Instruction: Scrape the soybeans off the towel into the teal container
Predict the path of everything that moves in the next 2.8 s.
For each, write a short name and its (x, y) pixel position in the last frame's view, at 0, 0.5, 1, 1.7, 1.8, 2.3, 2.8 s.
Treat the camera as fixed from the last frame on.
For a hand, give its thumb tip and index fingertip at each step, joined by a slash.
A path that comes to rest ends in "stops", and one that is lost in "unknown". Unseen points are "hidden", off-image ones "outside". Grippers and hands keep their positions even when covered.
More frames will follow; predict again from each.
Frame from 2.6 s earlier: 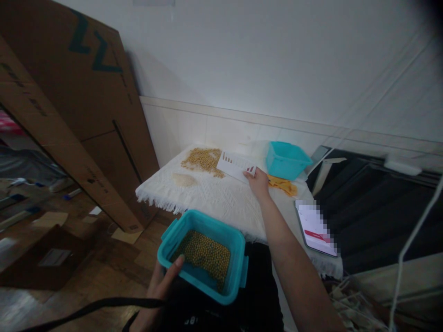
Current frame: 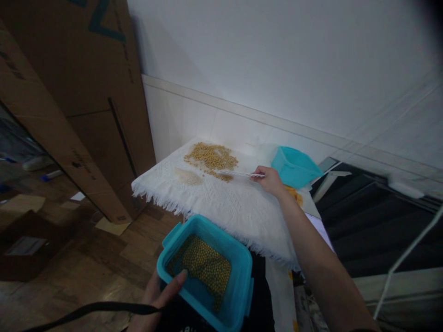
white slotted plastic scraper: (239, 174) (243, 182) (251, 178) (238, 172) (236, 170) (236, 181) (242, 188)
small batch of yellow soybeans: (224, 176) (223, 182) (225, 184) (225, 184) (225, 184) (225, 185) hidden
right hand: (251, 179)/(254, 179) (255, 186)/(257, 187) (262, 182)/(266, 185) (247, 174)/(253, 177) (245, 173)/(251, 176) (245, 183)/(249, 184) (251, 189)/(257, 190)

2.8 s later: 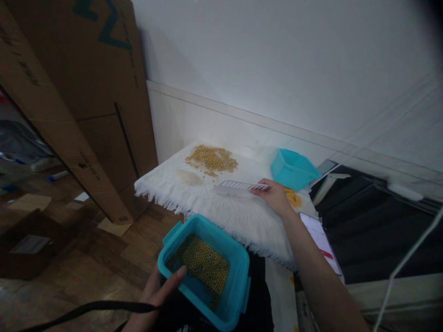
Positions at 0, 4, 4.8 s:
white slotted plastic scraper: (240, 189) (255, 199) (254, 200)
right hand: (249, 189)/(255, 191) (265, 203)/(265, 204) (264, 203)/(265, 206)

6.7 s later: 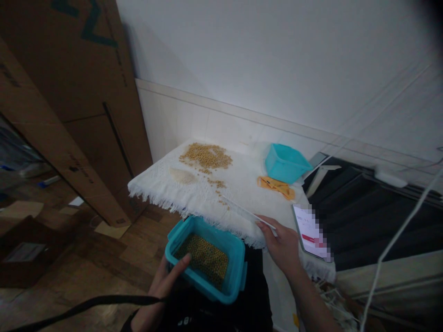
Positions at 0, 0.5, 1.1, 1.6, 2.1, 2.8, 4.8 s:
teal plastic container with latches: (206, 259) (204, 253) (203, 253) (202, 252) (198, 250) (194, 247) hidden
white slotted plastic scraper: (248, 213) (237, 227) (242, 204) (242, 196) (241, 200) (236, 207) (248, 186)
left hand: (188, 251)/(186, 240) (183, 246)/(182, 232) stops
right hand: (259, 222)/(252, 218) (257, 235)/(245, 228) (256, 214)/(251, 212) (253, 203)/(251, 204) (251, 205)/(249, 206) (246, 213)/(242, 212) (260, 191)/(261, 196)

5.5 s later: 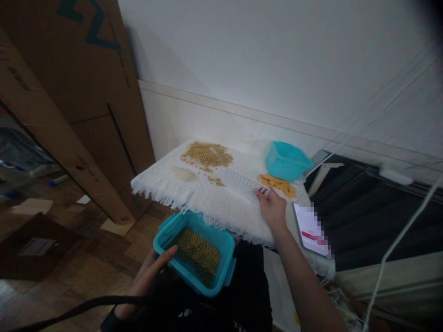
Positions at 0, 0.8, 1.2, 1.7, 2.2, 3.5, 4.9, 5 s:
teal plastic container with latches: (195, 252) (195, 252) (194, 252) (195, 253) (194, 252) (191, 243) stops
white slotted plastic scraper: (245, 185) (244, 186) (243, 187) (242, 189) (240, 193) (229, 223) (231, 188) (229, 189)
small batch of yellow soybeans: (217, 182) (215, 183) (214, 184) (215, 187) (214, 188) (211, 183) (208, 186) (208, 187)
right hand: (256, 190)/(258, 197) (255, 191)/(256, 196) (255, 192)/(254, 195) (251, 193)/(252, 197) (251, 199)/(251, 201) (241, 227)/(234, 225) (242, 194)/(242, 196) (239, 194)/(239, 196)

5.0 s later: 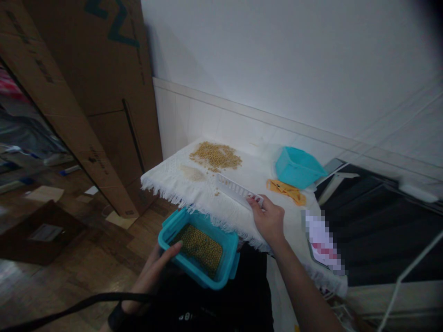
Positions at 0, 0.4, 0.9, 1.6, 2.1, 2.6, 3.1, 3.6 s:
white slotted plastic scraper: (239, 192) (235, 192) (237, 205) (243, 183) (240, 184) (242, 184) (242, 187) (244, 193)
right hand: (250, 198)/(249, 200) (248, 199)/(244, 199) (248, 210)/(243, 210) (256, 188)/(255, 191) (251, 188)/(251, 190) (253, 189)/(252, 191) (252, 192)/(252, 195) (256, 199)/(254, 201)

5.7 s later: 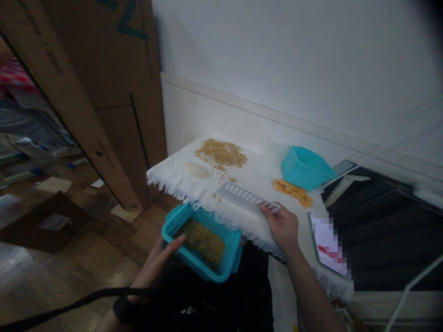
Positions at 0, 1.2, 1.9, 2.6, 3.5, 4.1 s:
white slotted plastic scraper: (246, 200) (246, 181) (240, 180) (235, 185) (233, 213) (257, 178)
small batch of yellow soybeans: (218, 196) (219, 185) (217, 186) (215, 190) hidden hidden
right hand: (260, 205)/(258, 207) (258, 187)/(257, 191) (249, 184)/(250, 190) (247, 192)/(245, 192) (245, 216)/(238, 216) (272, 181)/(272, 186)

